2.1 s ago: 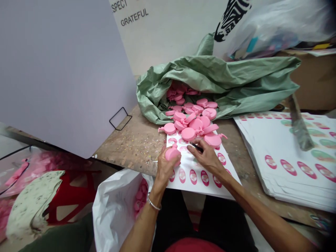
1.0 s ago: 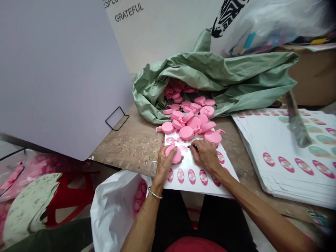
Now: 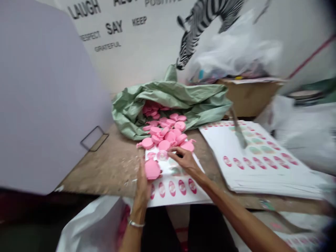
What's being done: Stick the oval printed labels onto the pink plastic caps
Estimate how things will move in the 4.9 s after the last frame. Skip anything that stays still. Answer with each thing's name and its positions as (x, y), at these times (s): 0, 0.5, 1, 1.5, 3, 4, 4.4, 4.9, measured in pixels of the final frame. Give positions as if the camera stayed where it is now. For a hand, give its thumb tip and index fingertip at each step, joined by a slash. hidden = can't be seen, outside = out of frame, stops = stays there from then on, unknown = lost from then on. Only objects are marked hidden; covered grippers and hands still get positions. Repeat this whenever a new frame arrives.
small black label-peeling tool: (176, 153) (171, 167) (170, 167) (170, 166) hidden (159, 160) (159, 162) (160, 156)
pink plastic cap: (148, 143) (148, 143) (148, 143) (148, 143) (147, 143) (147, 176) (147, 178) (148, 179)
oval printed label: (162, 155) (150, 173) (150, 172) (150, 170) hidden hidden hidden hidden
left hand: (145, 158)/(152, 160) (141, 162)/(153, 160) (140, 161)/(154, 160) (140, 161)/(154, 159) (114, 233)/(114, 221) (148, 168)/(147, 166) (148, 171)/(146, 167) (148, 171)/(147, 167)
right hand: (168, 153)/(168, 155) (159, 167)/(158, 165) (159, 168)/(159, 164) (159, 167)/(158, 163) (145, 148)/(146, 144) (159, 158)/(160, 158) (158, 161)/(160, 162) (154, 160)/(159, 161)

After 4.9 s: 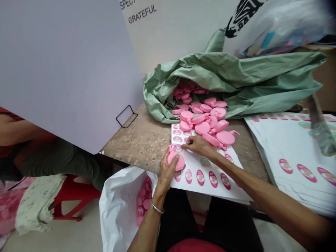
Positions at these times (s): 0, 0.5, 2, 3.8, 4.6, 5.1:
small black label-peeling tool: (190, 142) hidden (199, 157) (211, 142) (199, 141) (200, 138)
pink plastic cap: (211, 139) (211, 139) (211, 139) (214, 141) (183, 161) (181, 145)
oval printed label: (178, 148) (176, 149) (180, 162) hidden hidden hidden
left hand: (178, 155)/(175, 151) (182, 157)/(177, 150) (167, 148)/(182, 149) unknown
right hand: (183, 145)/(188, 147) (179, 145)/(186, 146) (186, 160)/(184, 156) (200, 147)/(206, 135) (201, 141)/(198, 143) (199, 137)/(200, 139)

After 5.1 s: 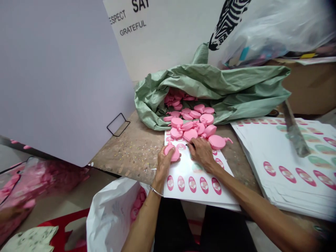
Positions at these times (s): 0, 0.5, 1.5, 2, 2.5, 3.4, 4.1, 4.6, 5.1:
small black label-peeling tool: (191, 145) (189, 143) (189, 150) (189, 153) (189, 151) (222, 144) (180, 146) stops
pink plastic cap: (172, 153) (172, 154) (174, 154) (174, 155) (174, 154) (135, 223) hidden hidden hidden
pink plastic cap: (217, 142) (217, 142) (217, 142) (217, 142) (217, 142) (219, 140) (164, 161) (165, 158) (165, 158)
oval printed label: (181, 147) (180, 147) (173, 153) (173, 155) (174, 154) hidden hidden hidden hidden
left hand: (175, 147)/(172, 145) (176, 149)/(173, 146) (161, 143)/(176, 145) (158, 144)/(173, 146) (172, 147)/(176, 146) unknown
right hand: (189, 144)/(190, 146) (185, 143)/(189, 142) (179, 149)/(179, 147) (178, 152)/(178, 149) (180, 150)/(179, 147) (220, 145)/(226, 140) (179, 145)/(180, 146) stops

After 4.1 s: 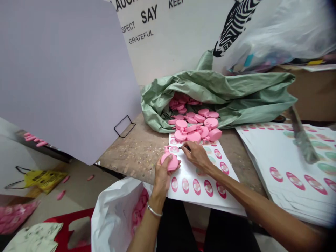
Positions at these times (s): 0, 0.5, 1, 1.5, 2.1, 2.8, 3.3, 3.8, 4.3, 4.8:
small black label-peeling tool: (185, 148) (185, 148) (185, 148) (184, 138) (193, 154) (192, 156) (192, 156) (184, 148) (209, 139) (181, 146)
pink plastic cap: (215, 134) (215, 134) (215, 134) (215, 134) (215, 134) (215, 134) (215, 134) (215, 134) (211, 136) (175, 171)
oval printed label: (174, 149) (174, 149) (174, 149) (172, 145) (174, 157) (174, 159) (175, 159) hidden hidden hidden
left hand: (173, 155)/(170, 153) (171, 151)/(170, 150) (171, 152)/(170, 150) (171, 152)/(171, 152) (162, 150)/(177, 152) (162, 150)/(177, 152) (167, 150)/(178, 152) unknown
right hand: (184, 147)/(185, 148) (183, 147)/(183, 148) (183, 148)/(183, 149) (175, 139)/(184, 144) (181, 156)/(179, 153) (181, 157)/(179, 155) (181, 157)/(180, 155) (178, 155)/(185, 141) (204, 140)/(203, 139) (176, 148)/(173, 144)

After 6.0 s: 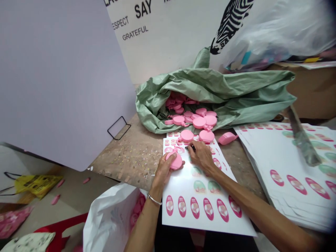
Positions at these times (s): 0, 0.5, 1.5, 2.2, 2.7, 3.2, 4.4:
small black label-peeling tool: (192, 147) (190, 149) (195, 158) (194, 159) (194, 159) (186, 150) (182, 147)
pink plastic cap: (174, 161) (175, 159) (176, 162) (174, 162) (175, 162) (171, 175) hidden
pink plastic cap: (187, 136) (187, 136) (187, 136) (187, 136) (187, 136) (187, 136) (160, 163)
oval printed label: (180, 150) (180, 150) (171, 177) (169, 173) (170, 175) (169, 184) hidden
left hand: (177, 153)/(176, 153) (178, 152)/(176, 149) (163, 150)/(177, 150) (162, 150)/(176, 150) (163, 149)/(177, 149) (163, 161)/(171, 160) (158, 156)/(161, 156)
right hand: (190, 147)/(189, 149) (187, 149)/(188, 149) (183, 157)/(181, 154) (182, 157)/(181, 154) (182, 157)/(181, 154) (175, 157)/(182, 141) (179, 145)/(180, 145)

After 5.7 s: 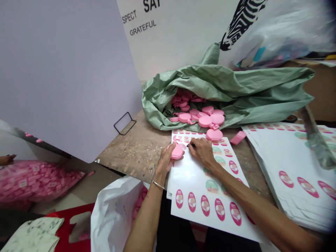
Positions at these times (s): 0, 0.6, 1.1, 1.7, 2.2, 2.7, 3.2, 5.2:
small black label-peeling tool: (192, 145) (193, 146) (191, 141) (190, 144) (193, 148) (196, 156) (197, 157) (223, 135)
pink plastic cap: (176, 152) (177, 152) (177, 153) (177, 152) (173, 152) (179, 158) (180, 158) hidden
oval printed label: (182, 147) (182, 147) (183, 146) (184, 148) (190, 144) hidden hidden hidden
left hand: (176, 143)/(177, 145) (177, 143)/(177, 145) (178, 143)/(179, 146) (179, 143)/(179, 146) (174, 143)/(174, 146) (167, 145)/(183, 149) (167, 146)/(182, 149) (158, 194)/(156, 190)
right hand: (191, 145)/(191, 146) (190, 145)/(191, 147) (186, 144)/(190, 145) (186, 145)/(189, 145) (191, 135)/(195, 141) (186, 156)/(184, 151) (187, 158)/(184, 153) (216, 141)/(220, 137)

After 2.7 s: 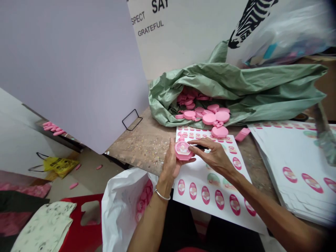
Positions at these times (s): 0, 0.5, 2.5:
small black label-peeling tool: (200, 147) (200, 148) (227, 130)
left hand: (172, 138)/(187, 142) (172, 138)/(186, 142) (163, 180)/(161, 177)
right hand: (190, 147)/(188, 143) (191, 148)/(188, 144) (219, 136)/(224, 133)

